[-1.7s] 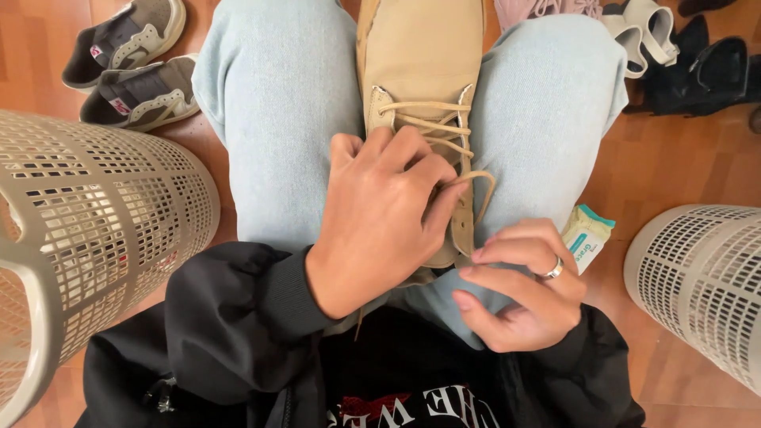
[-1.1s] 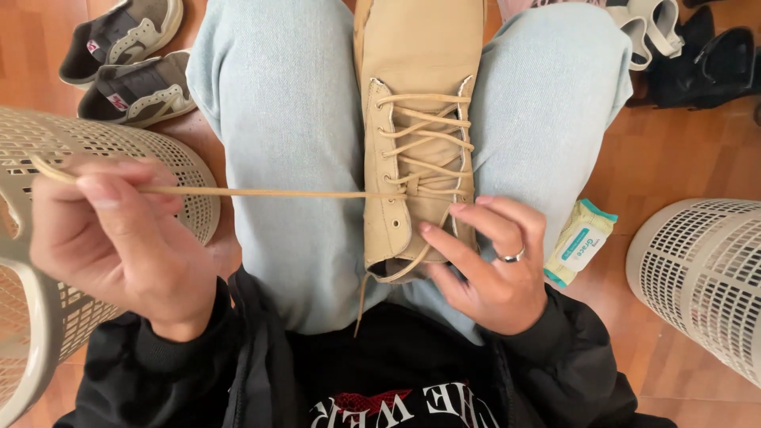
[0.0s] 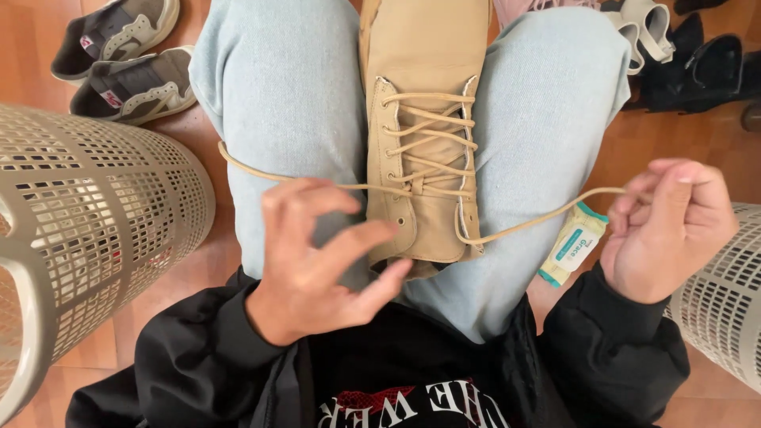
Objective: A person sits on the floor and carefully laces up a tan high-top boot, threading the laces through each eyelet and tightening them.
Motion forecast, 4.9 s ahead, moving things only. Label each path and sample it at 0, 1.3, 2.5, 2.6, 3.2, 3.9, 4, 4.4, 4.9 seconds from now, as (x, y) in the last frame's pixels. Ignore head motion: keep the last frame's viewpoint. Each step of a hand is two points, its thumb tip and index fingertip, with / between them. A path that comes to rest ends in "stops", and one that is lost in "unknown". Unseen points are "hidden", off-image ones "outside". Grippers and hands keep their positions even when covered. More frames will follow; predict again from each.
left hand: (398, 255)/(388, 223) (416, 257)/(435, 246) (427, 275)/(427, 241) (420, 282)/(401, 221) (411, 269)/(413, 198) (400, 262)/(421, 242) (412, 262)/(428, 246) (424, 262)/(442, 246) (390, 238)/(369, 226)
right hand: (690, 165)/(665, 171) (450, 262)/(493, 190) (438, 271)/(487, 162) (434, 274)/(487, 163) (429, 260)/(476, 161) (442, 246)/(481, 159) (445, 244)/(482, 158) (456, 235)/(493, 163) (563, 203)/(561, 171)

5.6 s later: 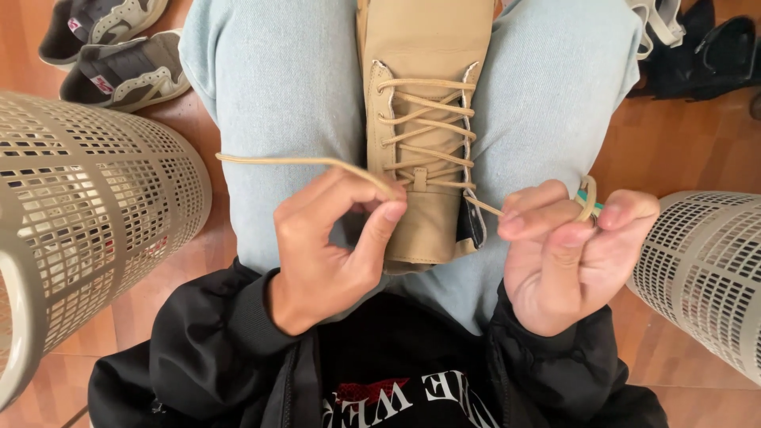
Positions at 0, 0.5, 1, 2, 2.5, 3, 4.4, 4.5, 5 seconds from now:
left hand: (399, 204)/(396, 203) (420, 230)/(421, 228) (343, 176)/(329, 181) (399, 233)/(378, 203) (397, 233)/(384, 208) (390, 230)/(381, 211) (396, 233)/(389, 217) (394, 235)/(390, 216) (373, 234)/(374, 207)
right hand: (567, 227)/(599, 217) (480, 252)/(528, 240) (680, 171)/(691, 152) outside (507, 224)/(517, 197) (663, 249)/(635, 253) (517, 203)/(528, 193) (483, 208)/(493, 204) (436, 227)/(447, 224)

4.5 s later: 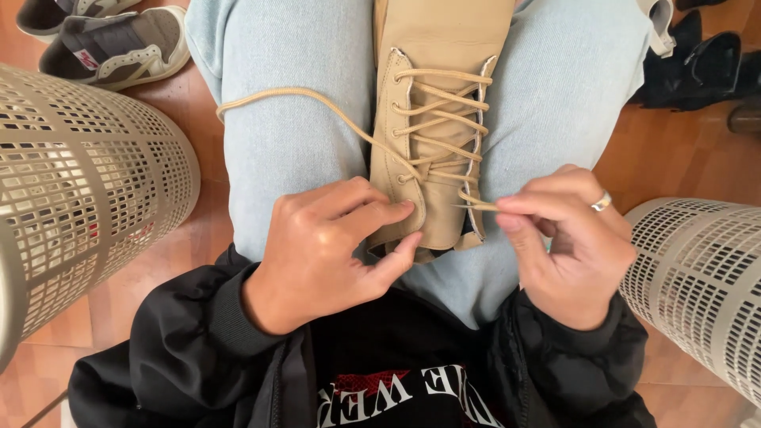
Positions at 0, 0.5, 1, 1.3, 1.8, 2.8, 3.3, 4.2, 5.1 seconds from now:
left hand: (408, 230)/(406, 211) (387, 229)/(390, 201) (380, 226)/(384, 202) (380, 224)/(384, 201) (375, 223)/(382, 200) (387, 224)/(392, 196) (318, 183)/(322, 176) (149, 213)/(141, 171) (419, 159)/(428, 155)
right hand: (496, 208)/(508, 204) (448, 225)/(462, 222) (437, 218)/(434, 205) (435, 216)/(433, 203) (426, 217)/(423, 206) (413, 215)/(413, 211) (443, 219)/(450, 214) (422, 211)/(439, 175) (451, 219)/(473, 218)

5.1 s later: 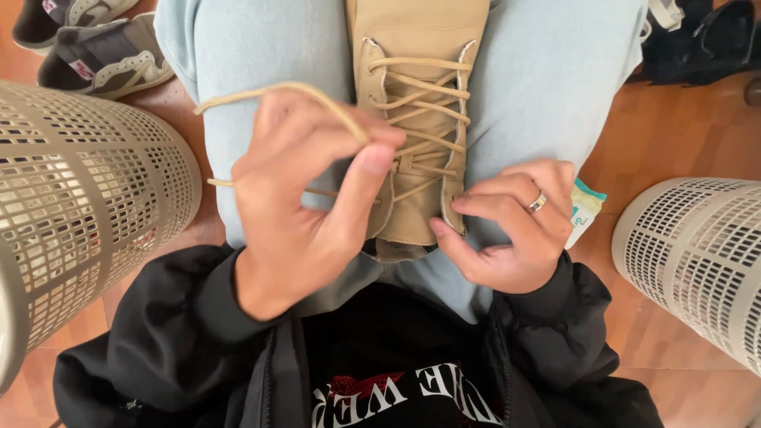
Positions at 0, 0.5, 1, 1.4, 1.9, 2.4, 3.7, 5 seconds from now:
left hand: (388, 150)/(397, 145) (173, 324)/(210, 298) unknown
right hand: (436, 210)/(457, 209) (438, 206)/(458, 204) (463, 202)/(474, 198) (471, 217)/(470, 196) (474, 217)/(472, 203) (472, 223)/(472, 197) outside/(748, 194) (515, 204)/(518, 218)

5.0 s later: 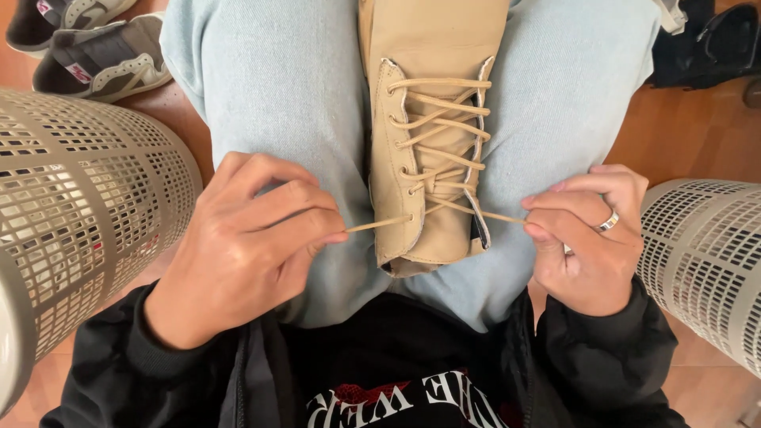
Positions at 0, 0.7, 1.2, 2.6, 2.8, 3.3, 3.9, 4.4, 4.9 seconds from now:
tan shoelace: (435, 150) (435, 144) (437, 139) (435, 151) (435, 151) (433, 155) (416, 153) (426, 149) (434, 149)
left hand: (325, 227)/(339, 228) (364, 258)/(355, 270) (362, 264)/(352, 274) (356, 162)/(361, 145) (380, 135)/(388, 113) (382, 125)/(381, 131) (378, 129)/(378, 129) (359, 121)/(370, 126) (381, 115)/(380, 118)
right hand: (522, 207)/(525, 221) (488, 245)/(490, 252) (472, 255)/(469, 264) (524, 164)/(528, 154) (500, 133)/(496, 123) (484, 117)/(491, 128) (431, 124)/(440, 121) (469, 122)/(473, 131) (473, 127)/(489, 133)

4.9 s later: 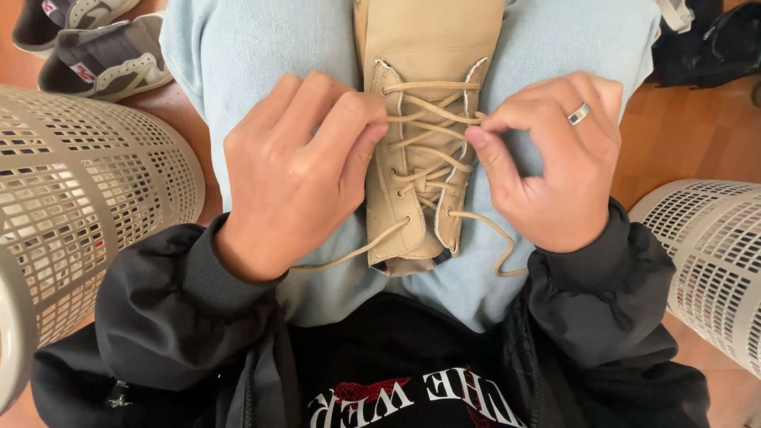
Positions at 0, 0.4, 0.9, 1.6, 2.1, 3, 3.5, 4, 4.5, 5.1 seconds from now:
left hand: (377, 113)/(376, 115) (410, 143)/(403, 143) (392, 151)/(389, 154) (357, 131)/(358, 139) (370, 129)/(369, 136) (396, 140)/(390, 150) (365, 167)/(400, 161) (352, 171)/(392, 166) (365, 171)/(395, 179) (367, 178)/(373, 199)
right hand: (469, 125)/(486, 131) (448, 142)/(447, 125) (450, 142)/(447, 141) (488, 137)/(487, 147) (474, 138)/(469, 134) (459, 136)/(459, 146) (489, 154)/(446, 162) (478, 165)/(436, 166) (472, 167)/(444, 176) (479, 168)/(457, 186)

